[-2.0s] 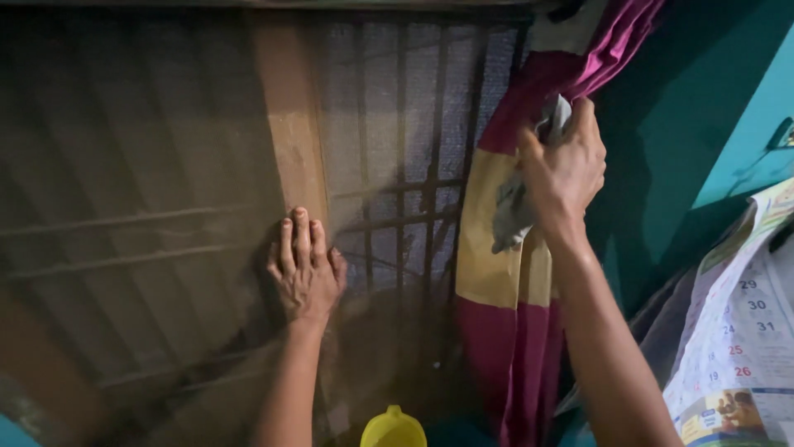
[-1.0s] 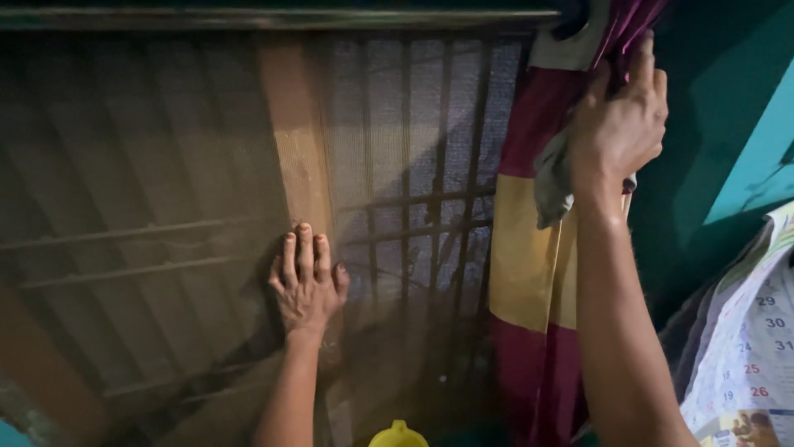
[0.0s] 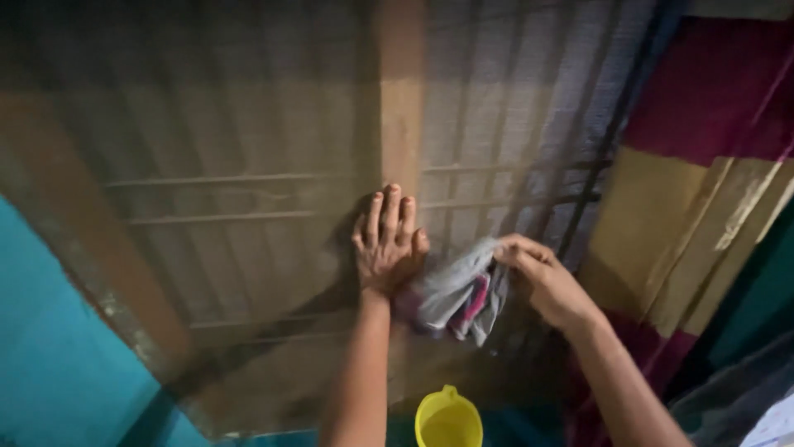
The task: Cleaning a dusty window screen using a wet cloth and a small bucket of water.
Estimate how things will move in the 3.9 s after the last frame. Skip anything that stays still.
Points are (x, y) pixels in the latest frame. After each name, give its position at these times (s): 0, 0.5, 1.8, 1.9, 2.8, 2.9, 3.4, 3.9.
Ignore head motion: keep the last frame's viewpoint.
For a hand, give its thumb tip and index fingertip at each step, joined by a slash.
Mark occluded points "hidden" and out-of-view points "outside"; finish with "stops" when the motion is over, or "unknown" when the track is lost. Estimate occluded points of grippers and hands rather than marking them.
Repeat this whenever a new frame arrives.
grey cloth with pink stripe: (459, 293) (493, 270) (429, 84) (440, 122) (468, 106) (469, 57) (631, 76) (446, 58)
left hand: (419, 228)/(408, 199) (415, 233)/(402, 203) (405, 240)/(395, 213) (400, 242)/(395, 215) (398, 242)/(393, 215) (398, 243)/(393, 217) (396, 239)/(392, 214) (401, 235)/(394, 212)
right hand: (500, 262)/(483, 257) (538, 219)/(528, 216) (396, 90)/(408, 51) (407, 122)/(423, 86) (435, 113)/(441, 78) (436, 67)/(444, 26) (643, 40)/outside (426, 62)/(454, 8)

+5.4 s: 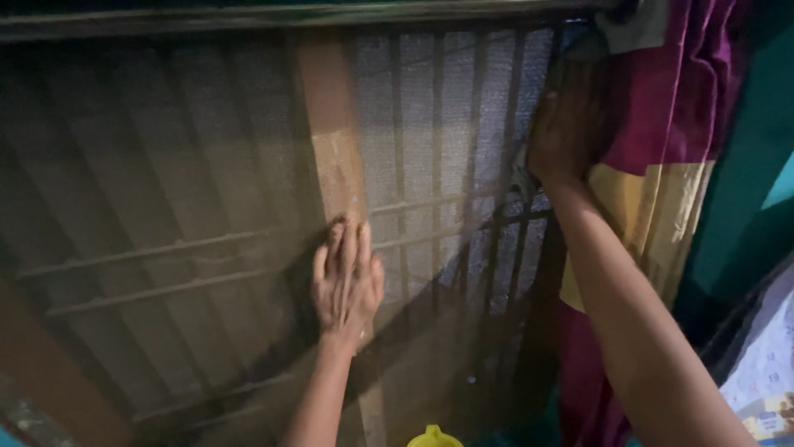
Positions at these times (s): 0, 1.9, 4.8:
grey cloth with pink stripe: (556, 124) (419, 219) (398, 174)
left hand: (376, 262)/(361, 225) (391, 198)/(378, 184) (418, 207)/(380, 176)
right hand: (553, 96)/(572, 62) (406, 198)/(407, 182) (410, 139)/(396, 141)

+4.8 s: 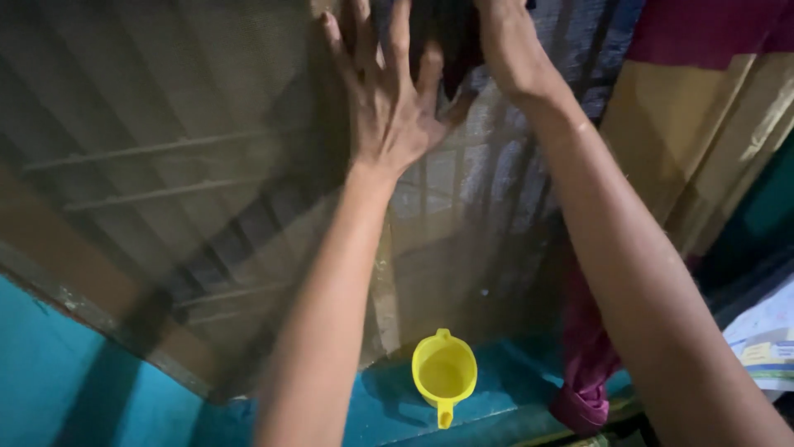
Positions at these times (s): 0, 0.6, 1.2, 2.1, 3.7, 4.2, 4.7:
grey cloth with pink stripe: (457, 43) (452, 45) (432, 101) (497, 68) hidden (417, 79) hidden
left hand: (480, 97)/(433, 48) (430, 48)/(393, 25) (378, 55)/(366, 25) (444, 69)/(433, 58) unknown
right hand: outside (481, 1)/(467, 6) (462, 84)/(489, 64) (472, 81)/(493, 57) unknown

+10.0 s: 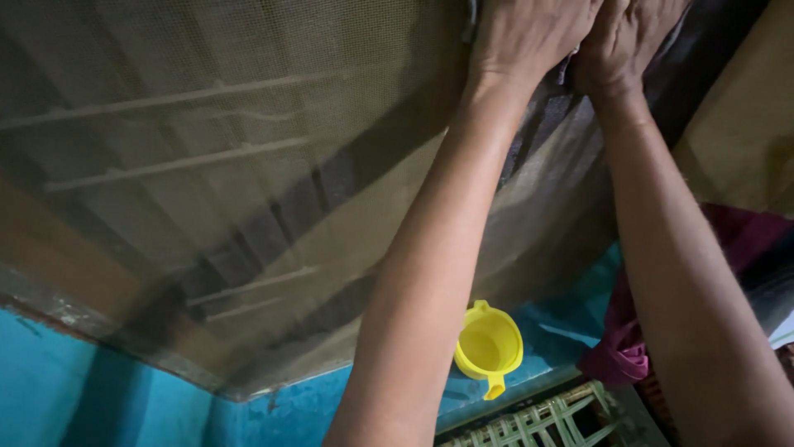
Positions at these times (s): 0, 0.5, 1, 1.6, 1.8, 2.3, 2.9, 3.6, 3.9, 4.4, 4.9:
grey cloth with pink stripe: (573, 50) (570, 19) outside outside outside outside (727, 46) (715, 97) (683, 138) (680, 65) (625, 119)
right hand: (597, 13)/outside outside (600, 17)/outside unknown

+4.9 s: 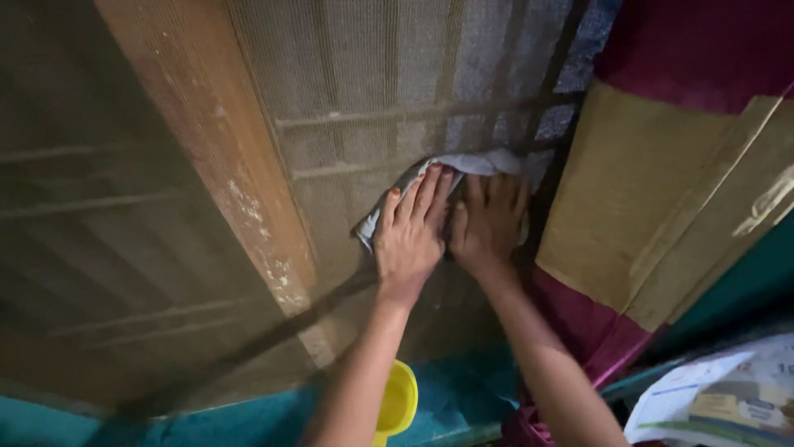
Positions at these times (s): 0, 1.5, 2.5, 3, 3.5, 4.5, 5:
grey cloth with pink stripe: (452, 184) (339, 271) (291, 279) (211, 146) (288, 282) (285, 304) (167, 142)
left hand: (436, 209)/(448, 171) (332, 290)/(318, 266) (291, 309)/(265, 279) (204, 147)/(154, 91) (295, 310)/(274, 275) (280, 333)/(264, 299) (169, 193)/(131, 127)
right hand: (460, 205)/(475, 168) (340, 290)/(340, 261) (278, 311)/(276, 284) unknown

